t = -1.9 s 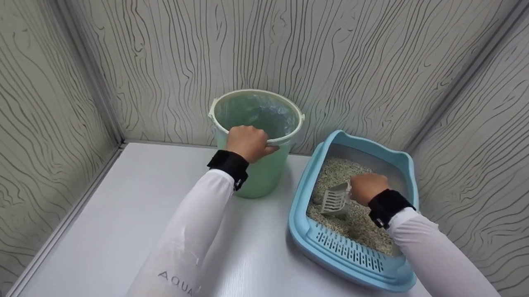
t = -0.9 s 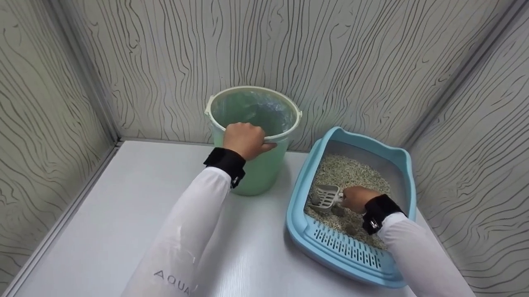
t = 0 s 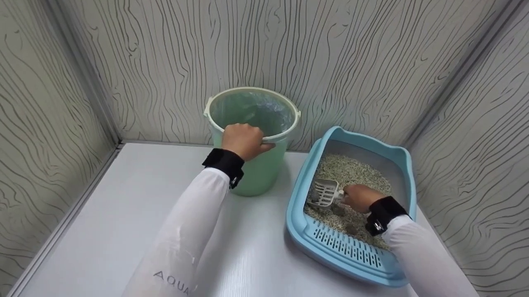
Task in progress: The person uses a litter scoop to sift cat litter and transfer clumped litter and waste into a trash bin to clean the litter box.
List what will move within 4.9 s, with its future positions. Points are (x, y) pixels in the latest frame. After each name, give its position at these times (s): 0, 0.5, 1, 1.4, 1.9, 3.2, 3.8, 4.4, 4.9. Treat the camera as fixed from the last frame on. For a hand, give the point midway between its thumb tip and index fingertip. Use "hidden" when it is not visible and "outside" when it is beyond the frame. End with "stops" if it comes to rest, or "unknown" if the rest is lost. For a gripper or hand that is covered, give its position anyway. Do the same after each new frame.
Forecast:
white slotted litter scoop: (328, 192) (331, 187) (347, 182) (352, 177) (354, 172) (359, 159) (357, 161) stops
gray litter clump: (314, 196) (316, 190) (332, 181) (337, 176) (340, 169) (345, 153) (349, 154) (348, 160) (345, 163)
right hand: (348, 207) (352, 205) (368, 203) (375, 204) (378, 201) (381, 189) (379, 193) (377, 191) (375, 188)

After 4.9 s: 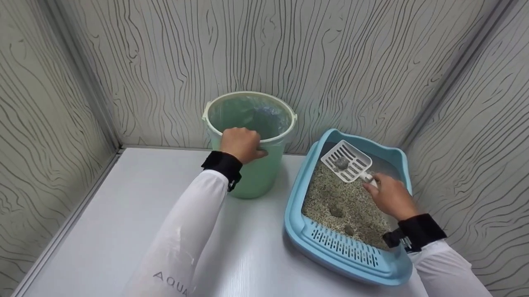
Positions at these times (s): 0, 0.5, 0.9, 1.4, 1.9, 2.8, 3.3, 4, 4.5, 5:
white slotted litter scoop: (351, 164) (351, 162) (347, 136) (283, 98) (267, 104) (307, 107) (352, 164) (362, 200) (357, 206) (334, 201)
gray litter clump: (341, 164) (341, 162) (335, 135) (276, 102) hidden hidden hidden hidden hidden hidden
gray litter clump: (336, 211) (336, 211) (336, 211) (336, 211) (336, 211) (336, 211) (336, 211) (336, 211) (336, 211) (320, 200)
right hand: (372, 188) (371, 186) (367, 162) (310, 120) (298, 119) (331, 136) (378, 183) (391, 206) (385, 211) (353, 216)

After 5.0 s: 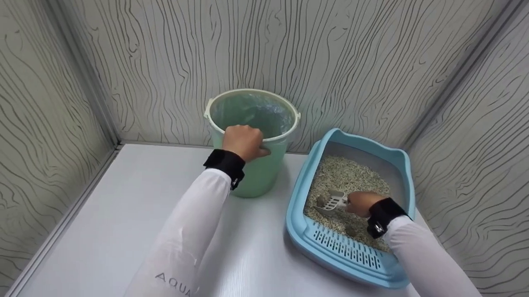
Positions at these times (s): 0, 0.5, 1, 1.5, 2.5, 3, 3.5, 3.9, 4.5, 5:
white slotted litter scoop: (336, 201) (342, 198) (364, 179) (366, 162) (354, 177) (348, 185) (357, 167) (353, 174) (354, 159) (326, 105)
gray litter clump: (322, 200) (331, 197) (358, 178) (363, 165) (351, 185) (352, 177) (352, 168) (354, 181) (353, 167) (326, 112)
right hand: (356, 217) (366, 216) (387, 209) (386, 196) (378, 204) (375, 208) (378, 197) (376, 201) (378, 186) (352, 135)

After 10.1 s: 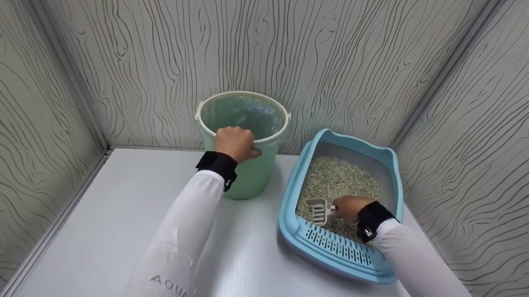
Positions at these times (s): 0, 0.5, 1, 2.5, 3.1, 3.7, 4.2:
white slotted litter scoop: (320, 211) (326, 205) (353, 186) (355, 166) (350, 173) (353, 166) (351, 165)
right hand: (342, 223) (351, 219) (379, 210) (378, 194) (373, 196) (375, 193) (372, 188)

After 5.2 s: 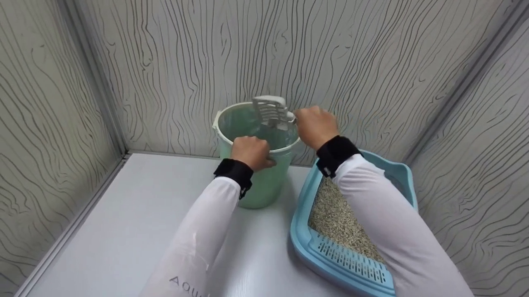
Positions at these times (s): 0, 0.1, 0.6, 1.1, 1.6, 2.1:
white slotted litter scoop: hidden (271, 113) (280, 112) (332, 127) (361, 168) (346, 194)

